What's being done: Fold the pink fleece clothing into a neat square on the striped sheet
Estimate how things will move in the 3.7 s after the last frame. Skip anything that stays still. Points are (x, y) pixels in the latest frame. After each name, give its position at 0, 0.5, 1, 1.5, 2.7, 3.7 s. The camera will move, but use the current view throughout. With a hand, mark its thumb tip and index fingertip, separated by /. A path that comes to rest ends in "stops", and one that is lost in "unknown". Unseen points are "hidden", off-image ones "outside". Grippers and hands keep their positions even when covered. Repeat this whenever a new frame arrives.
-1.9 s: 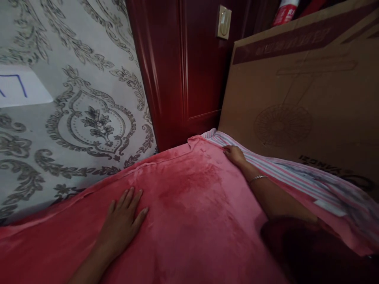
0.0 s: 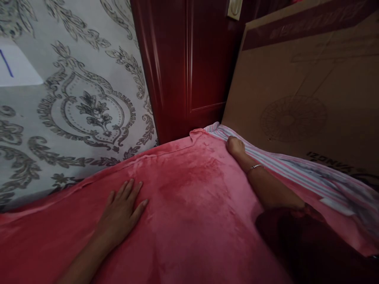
right hand: (230, 142)/(229, 141) (231, 142)/(231, 143) (236, 137)/(232, 138) (226, 143)/(225, 144) (239, 133)/(236, 137) (210, 148)/(207, 142)

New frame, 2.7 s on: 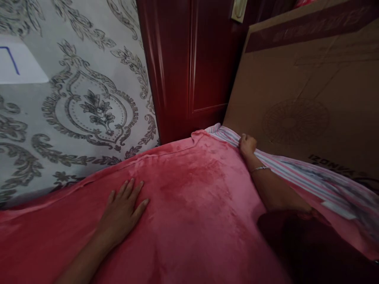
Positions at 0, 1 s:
right hand: (240, 134)/(237, 139) (211, 149)/(209, 143)

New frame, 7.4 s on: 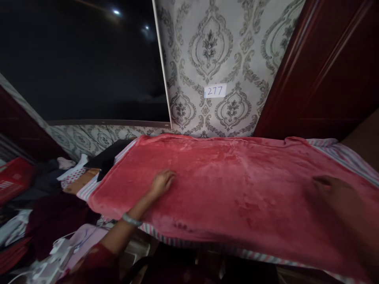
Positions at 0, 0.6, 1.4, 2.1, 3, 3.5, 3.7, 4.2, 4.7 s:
pink fleece clothing: (231, 189) (222, 192) (208, 187) (206, 185) (207, 187) (215, 191) (224, 195) (230, 196) (234, 196)
left hand: (171, 178)/(175, 178) (160, 159)/(163, 159) (156, 152)/(158, 153) (154, 148)/(156, 149) (158, 150)/(156, 157) (159, 158)/(155, 166) (166, 187)/(161, 189) (150, 197)/(154, 197) (144, 176)/(141, 179)
right hand: (309, 178)/(304, 180) (218, 164)/(215, 165) (203, 164)/(201, 160) (201, 162)/(201, 159) (205, 159)/(203, 161) (216, 163)/(214, 165) (231, 176)/(229, 177) (239, 207)/(236, 204) (239, 206)/(235, 203)

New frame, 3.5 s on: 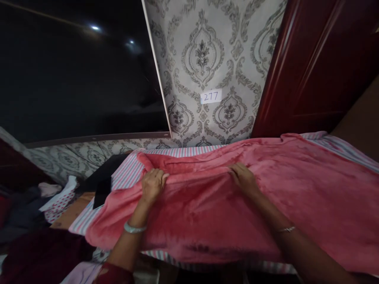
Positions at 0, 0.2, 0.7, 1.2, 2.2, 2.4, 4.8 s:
pink fleece clothing: (234, 201) (245, 205) (252, 206) (254, 204) (254, 201) (256, 201) (244, 200)
left hand: (165, 172)/(162, 181) (179, 204)/(174, 208) (162, 220)/(166, 219) (150, 194)/(146, 198) (176, 226)/(169, 207) (171, 228)/(167, 210) unknown
right hand: (228, 170)/(224, 172) (248, 182)/(243, 183) (261, 215)/(256, 212) (260, 214)/(254, 210) (258, 213)/(254, 211) (258, 212)/(254, 210) (212, 167)/(210, 168)

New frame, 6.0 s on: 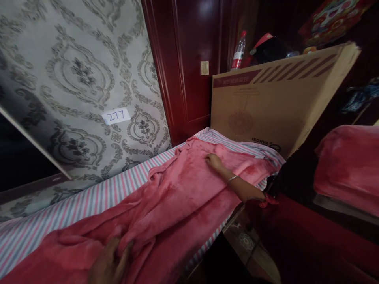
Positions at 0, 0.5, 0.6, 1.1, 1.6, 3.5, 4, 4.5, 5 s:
pink fleece clothing: (169, 205) (169, 204) (172, 206) (175, 205) (170, 206) hidden (182, 198) (181, 203) (175, 206)
right hand: (208, 160)/(203, 159) (202, 161)/(201, 164) (203, 160)/(201, 162) (206, 152)/(202, 152) (208, 159)/(203, 158) unknown

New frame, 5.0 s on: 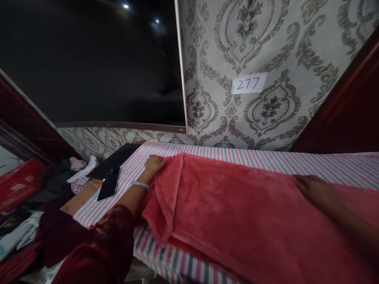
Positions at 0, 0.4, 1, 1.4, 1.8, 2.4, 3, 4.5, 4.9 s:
pink fleece clothing: (269, 221) (267, 217) (263, 216) (267, 215) (285, 237) (311, 259) (294, 250) (278, 232) (281, 233)
left hand: (167, 161)/(160, 161) (156, 146)/(157, 147) (162, 156)/(158, 156) (143, 186)/(142, 182) (127, 188)/(130, 179) (110, 195)/(114, 189) (157, 214)/(157, 199) (123, 204)/(124, 194) (148, 166)/(145, 170)
right hand: (296, 179)/(293, 179) (303, 176)/(302, 178) (301, 176)/(302, 181) (284, 192)/(281, 185) (256, 279)/(244, 246) (305, 274)/(272, 250) outside/(265, 266) outside/(272, 265) (263, 197)/(257, 187)

